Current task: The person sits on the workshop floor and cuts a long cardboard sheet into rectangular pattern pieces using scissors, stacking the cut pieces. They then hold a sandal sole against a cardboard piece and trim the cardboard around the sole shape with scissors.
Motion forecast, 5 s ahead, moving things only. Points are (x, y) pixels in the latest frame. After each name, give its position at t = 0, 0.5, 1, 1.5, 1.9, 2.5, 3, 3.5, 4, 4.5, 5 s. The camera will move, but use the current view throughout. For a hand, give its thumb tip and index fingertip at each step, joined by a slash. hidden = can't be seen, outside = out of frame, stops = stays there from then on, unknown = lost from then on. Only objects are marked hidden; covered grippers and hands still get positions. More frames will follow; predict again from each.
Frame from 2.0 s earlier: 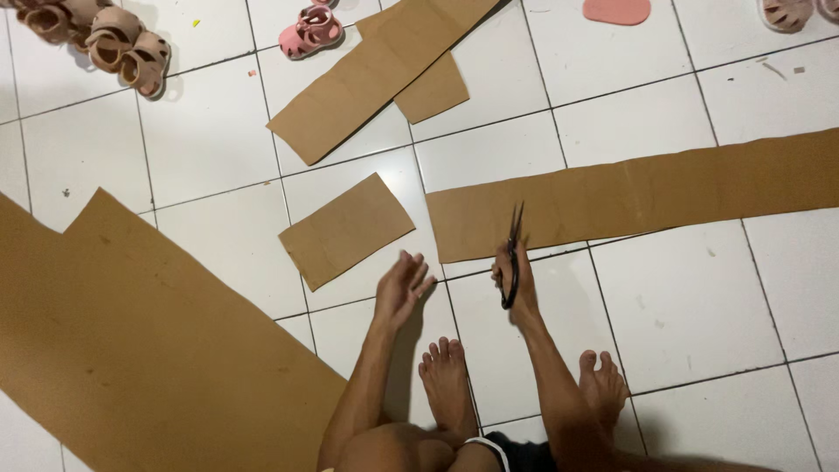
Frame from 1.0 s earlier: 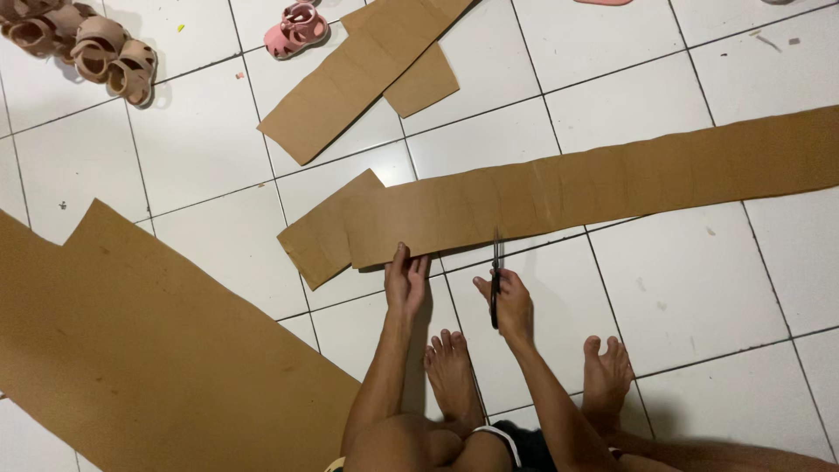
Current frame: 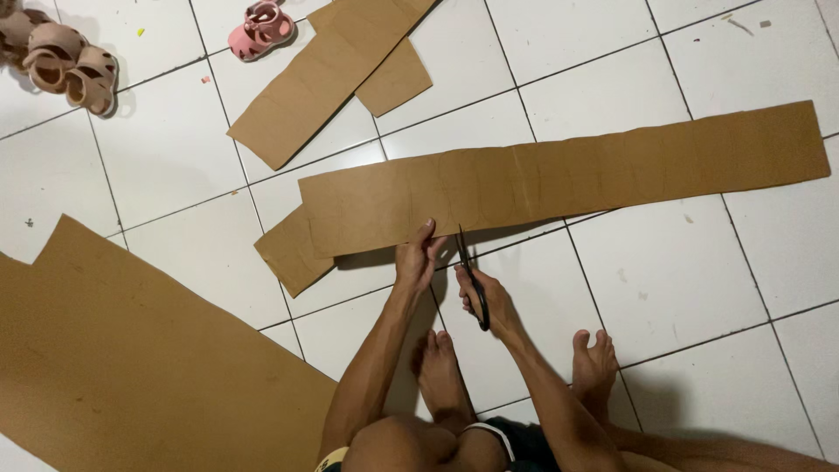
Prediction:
black scissors: (472, 279) (462, 267) (463, 268) (463, 268) (452, 250) (453, 248) (453, 241) (446, 223) (519, 255) (549, 249) (489, 249)
long cardboard strip: (564, 178) (569, 179) (569, 180) (554, 186) (563, 185) (562, 187) (563, 188) (563, 190) (618, 196) (578, 192) (522, 199)
rectangular cardboard piece: hidden hidden hidden hidden hidden hidden hidden (367, 227) (287, 249) stops
left hand: (428, 218)/(430, 213) (426, 225)/(425, 218) (428, 226)/(429, 223) (413, 227)/(419, 227) (414, 234)/(422, 233) (415, 236)/(423, 236) (418, 236)/(424, 233) (416, 246)/(423, 241) (413, 237)/(421, 241) (403, 231)/(401, 232) (402, 246)/(408, 241)
right hand: (460, 271)/(454, 285) (448, 258)/(452, 284) (448, 263)/(457, 293) (457, 254)/(443, 267) (439, 238)/(439, 260) (440, 238)/(445, 262) (438, 233)/(446, 255) (430, 213)/(432, 237) (514, 242)/(509, 251) (541, 231)/(531, 248) (472, 242)/(474, 251)

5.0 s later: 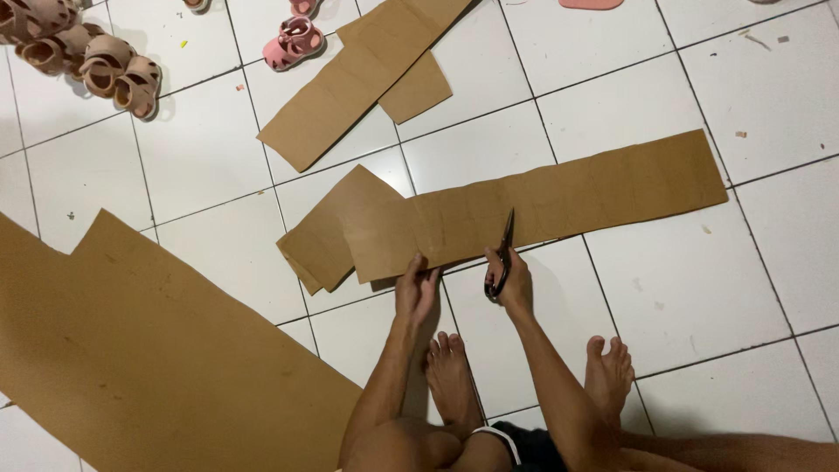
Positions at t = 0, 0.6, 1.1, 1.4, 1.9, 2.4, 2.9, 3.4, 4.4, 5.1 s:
black scissors: (503, 256) (489, 298) (475, 270) (473, 266) (475, 263) (474, 255) (474, 254) (474, 244) (503, 248) (511, 239)
long cardboard strip: (537, 207) (515, 190) (508, 190) (511, 191) (511, 194) (514, 202) (515, 203) (506, 205) (575, 206) (575, 206)
left hand: (417, 250)/(423, 246) (439, 220)/(442, 217) (439, 223)/(445, 220) (438, 226)/(440, 223) (439, 231)/(443, 228) (438, 241)/(444, 238) (427, 241)/(436, 235) (430, 242)/(435, 234) (474, 274)/(465, 244) (485, 277)/(497, 239)
right hand: (486, 248)/(488, 257) (473, 288)/(475, 308) (463, 265)/(456, 263) (461, 259)/(463, 287) (462, 256)/(473, 286) (463, 246)/(461, 267) (461, 249)/(467, 274) (459, 240)/(466, 263) (491, 236)/(486, 246) (485, 250)/(492, 227)

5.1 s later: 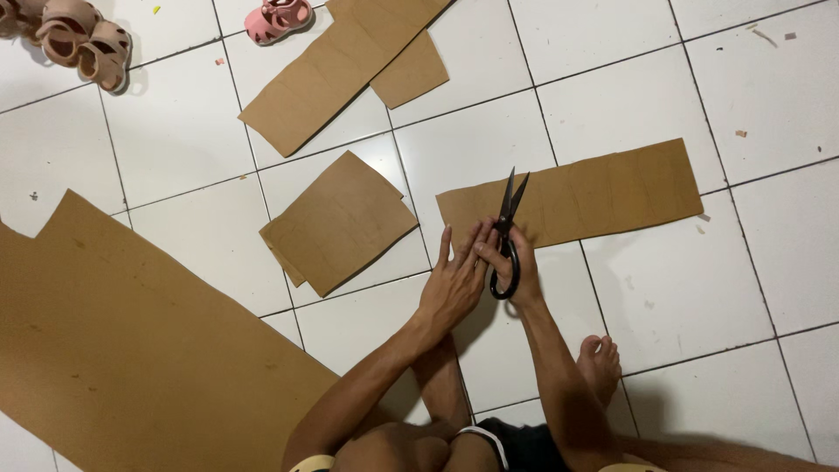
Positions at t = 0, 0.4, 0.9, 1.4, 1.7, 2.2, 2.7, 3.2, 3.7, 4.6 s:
black scissors: (505, 233) (524, 235) (538, 236) (508, 234) (491, 244) (462, 275) (455, 249) (455, 249) (453, 243) (461, 243)
long cardboard strip: (570, 201) (570, 201) (568, 198) (481, 194) (460, 202) (422, 177) (421, 182) (423, 185) (423, 193) (429, 203)
left hand: (476, 271)/(490, 233) (455, 256)/(429, 220) (453, 220)/(454, 224) (362, 250)/(387, 226) (449, 224)/(459, 226) (413, 199)/(425, 197) (408, 208)/(419, 204) (410, 210)/(420, 208) (411, 220)/(420, 216) (418, 230)/(427, 225)
right hand: (478, 244)/(485, 221) (516, 238)/(527, 225) (518, 230)/(538, 227) (487, 229)/(497, 224) (470, 237)/(481, 234) (448, 264)/(447, 288) (441, 242)/(446, 266) (443, 243)/(443, 262) (443, 234)/(440, 250) (449, 234)/(453, 259)

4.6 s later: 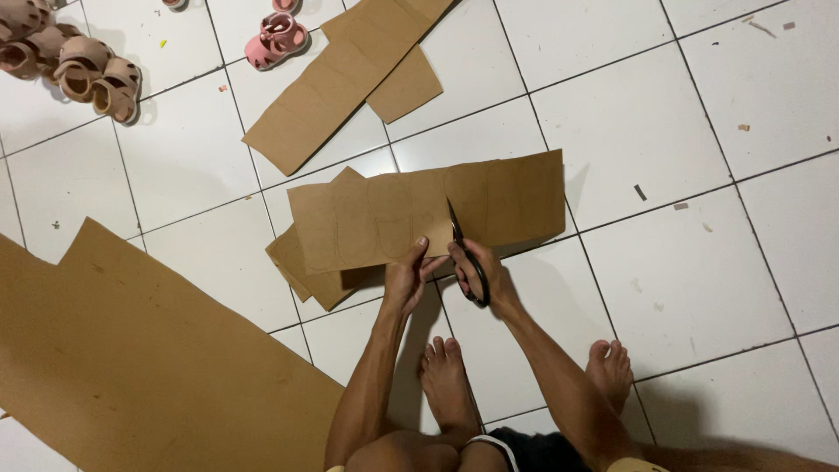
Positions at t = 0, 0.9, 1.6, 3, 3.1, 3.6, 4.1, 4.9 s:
black scissors: (463, 252) (468, 232) (559, 219) (445, 87) (449, 89) (487, 237) (450, 263) (472, 258)
long cardboard strip: (430, 214) (444, 221) (504, 216) (367, 248) (366, 247) (347, 243) hidden hidden
long cardboard strip with slanted end: (345, 76) (345, 76) (345, 76) (345, 76) (345, 76) (345, 76) (345, 76) outside
rectangular cardboard piece: (402, 85) (402, 85) (402, 85) (398, 83) (398, 83) (434, 184) (326, 231) (326, 231)
rectangular cardboard piece: hidden (384, 230) (342, 232) hidden hidden hidden hidden hidden
left hand: (421, 241)/(430, 235) (432, 250)/(442, 243) (437, 251)/(440, 247) (369, 183)/(374, 176) (376, 188)/(383, 182) (410, 230)/(407, 210) (293, 273)/(262, 271) (297, 133)/(304, 133)
right hand: (450, 244)/(456, 268) (456, 223)/(452, 247) (534, 225)/(554, 218) (425, 97)/(446, 78) (430, 90)/(447, 75) (467, 233)/(480, 230) (432, 269)/(440, 261) (457, 255)/(460, 253)

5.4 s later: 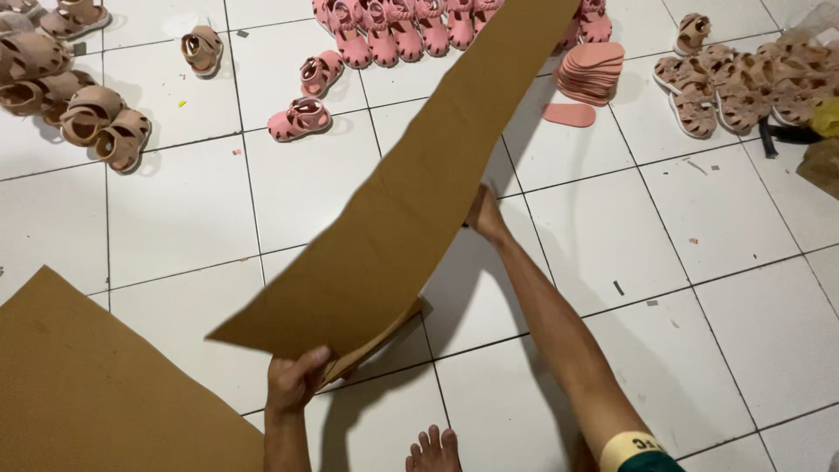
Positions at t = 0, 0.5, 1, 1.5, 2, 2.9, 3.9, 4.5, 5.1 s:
black scissors: (537, 255) (691, 94) (770, 302) (538, 386) (469, 442) (451, 411) (452, 383) (449, 366) (521, 371)
long cardboard strip with slanted end: (426, 184) (487, 165) (649, 265) (639, 301) (631, 301) (620, 302) (618, 301) (614, 302) (651, 294)
small tapered cardboard offcut: hidden hidden hidden hidden hidden hidden hidden (428, 348) (349, 405)
left hand: (319, 340)/(314, 328) (286, 368)/(275, 340) (420, 358)/(421, 351) (433, 356)/(429, 347) (425, 345)/(423, 343) (425, 349)/(421, 327) (426, 344)/(422, 322) (426, 354)/(424, 330) (416, 358)/(407, 348)
right hand: (458, 187)/(451, 183) (669, 64)/(648, 90) (762, 289)/(792, 271) (533, 364)/(529, 373) (455, 432)/(455, 451) (442, 400)/(436, 422) (440, 370)/(444, 396) (439, 350)/(437, 372) (511, 355)/(511, 361)

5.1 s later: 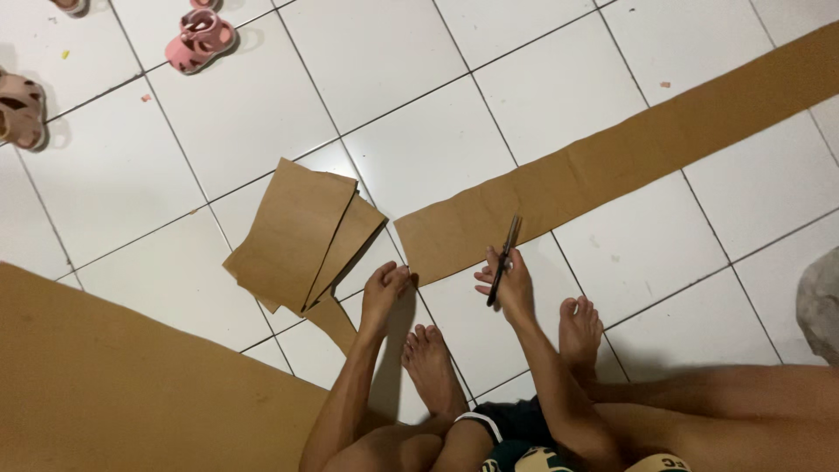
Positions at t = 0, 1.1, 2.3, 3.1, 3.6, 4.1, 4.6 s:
black scissors: (503, 262) (472, 243) (447, 264) (443, 252) (439, 248) (440, 236) (436, 227)
long cardboard strip with slanted end: (623, 157) (551, 151) (553, 156) stops
left hand: (403, 272)/(394, 265) (406, 220)/(407, 219) (403, 222)/(407, 217) (404, 237)/(411, 233) (406, 242)/(413, 242) stops
right hand: (490, 250)/(493, 255) (457, 236)/(460, 236) (432, 257)/(445, 286) (432, 244)/(432, 267) (426, 240)/(434, 271) (425, 229)/(435, 258) (421, 218)/(435, 247)

